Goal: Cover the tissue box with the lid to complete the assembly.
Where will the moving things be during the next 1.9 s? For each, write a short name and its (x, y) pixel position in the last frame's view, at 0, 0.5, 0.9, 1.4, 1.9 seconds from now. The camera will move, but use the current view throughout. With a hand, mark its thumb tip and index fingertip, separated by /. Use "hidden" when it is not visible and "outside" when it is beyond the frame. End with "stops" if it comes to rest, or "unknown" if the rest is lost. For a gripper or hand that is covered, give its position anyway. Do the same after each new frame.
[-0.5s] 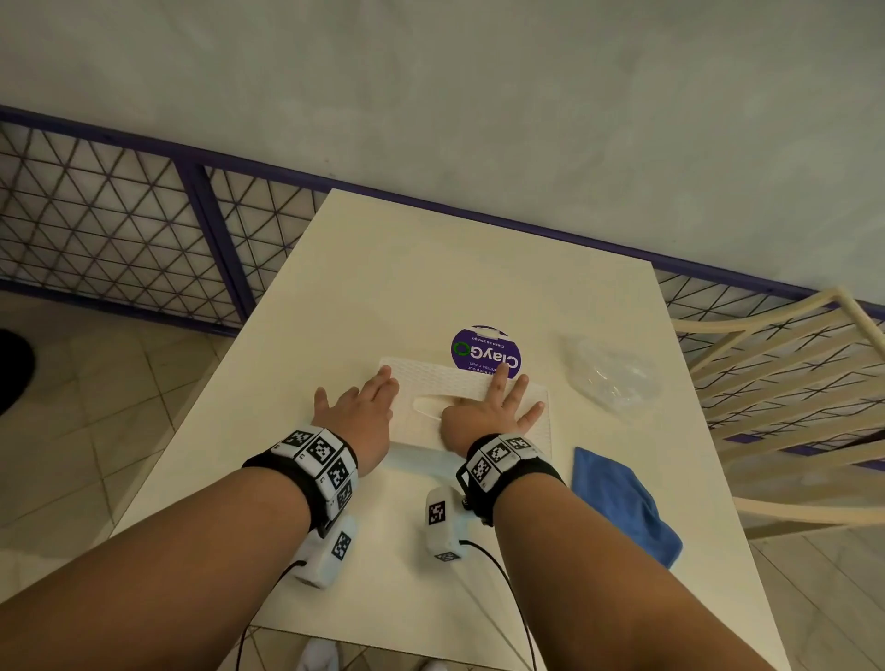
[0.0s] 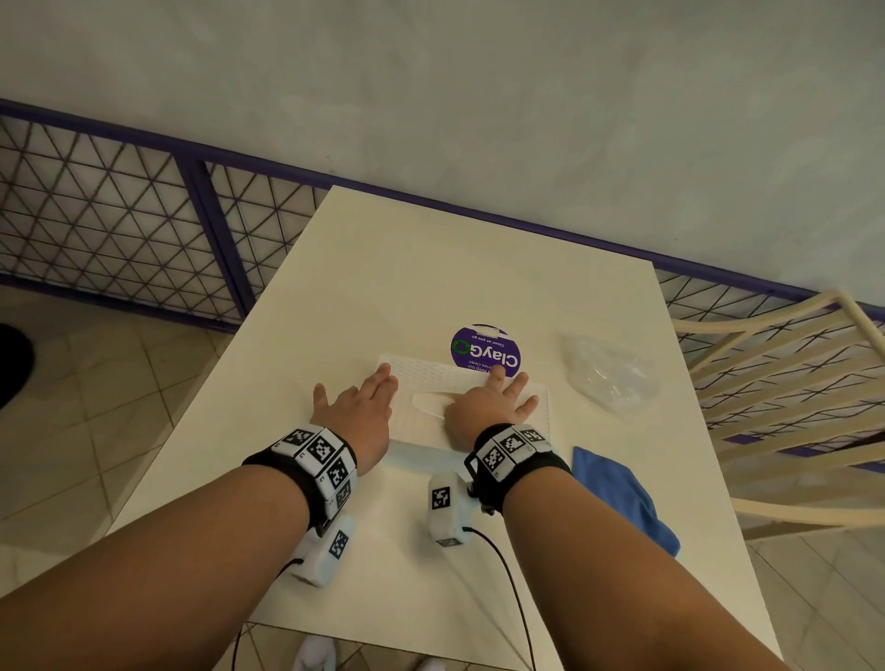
white tissue sheet: (436, 405) (439, 406) (446, 399) (459, 398) (463, 395)
left hand: (379, 411)/(390, 377) (377, 411)/(390, 376) (379, 410)/(391, 377) (381, 410)/(392, 377) (374, 442)/(378, 429)
right hand: (459, 411)/(471, 404) (446, 401)/(447, 418) (453, 386)/(451, 394) (471, 377)/(476, 393) (534, 455)/(535, 432)

